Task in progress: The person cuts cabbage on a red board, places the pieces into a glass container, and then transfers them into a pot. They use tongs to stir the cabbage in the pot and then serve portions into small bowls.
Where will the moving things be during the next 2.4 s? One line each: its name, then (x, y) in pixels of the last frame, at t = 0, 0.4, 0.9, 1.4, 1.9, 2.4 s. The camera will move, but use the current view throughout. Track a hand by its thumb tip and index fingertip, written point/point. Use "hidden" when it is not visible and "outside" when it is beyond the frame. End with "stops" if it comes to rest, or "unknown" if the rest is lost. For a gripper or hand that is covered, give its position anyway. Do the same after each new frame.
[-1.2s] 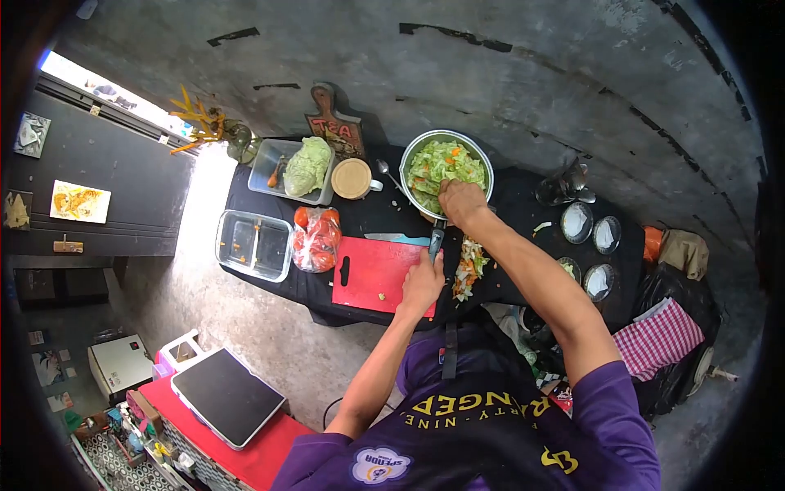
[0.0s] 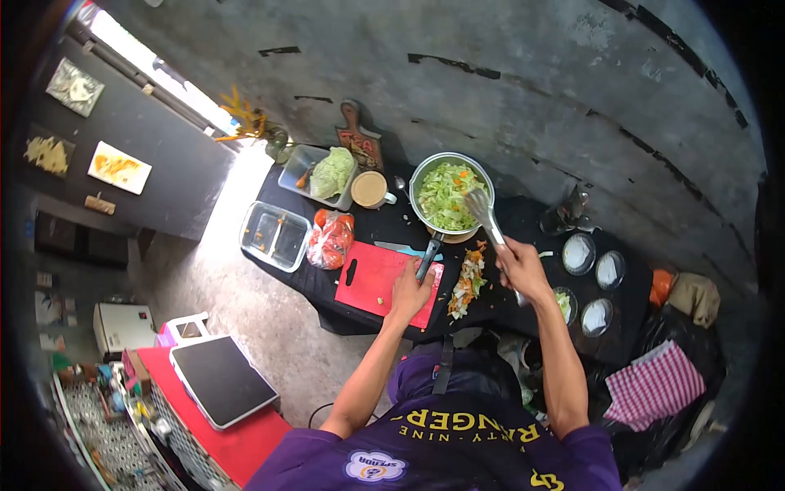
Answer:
metal tongs: (491, 230) (576, 288) (596, 323) (580, 332) (583, 334) (588, 329)
portion of chopped cabbage: hidden (552, 255) (576, 293) (565, 305) (568, 304) (565, 314)
left hand: (431, 272)/(416, 257) (494, 281)/(482, 262) (552, 314)/(550, 300) (558, 316)/(559, 305) stops
right hand: (500, 246)/(491, 248) (582, 305)/(572, 305) (600, 337)/(592, 337) (585, 344)/(581, 349) (587, 344)/(583, 352) (595, 340)/(585, 344)

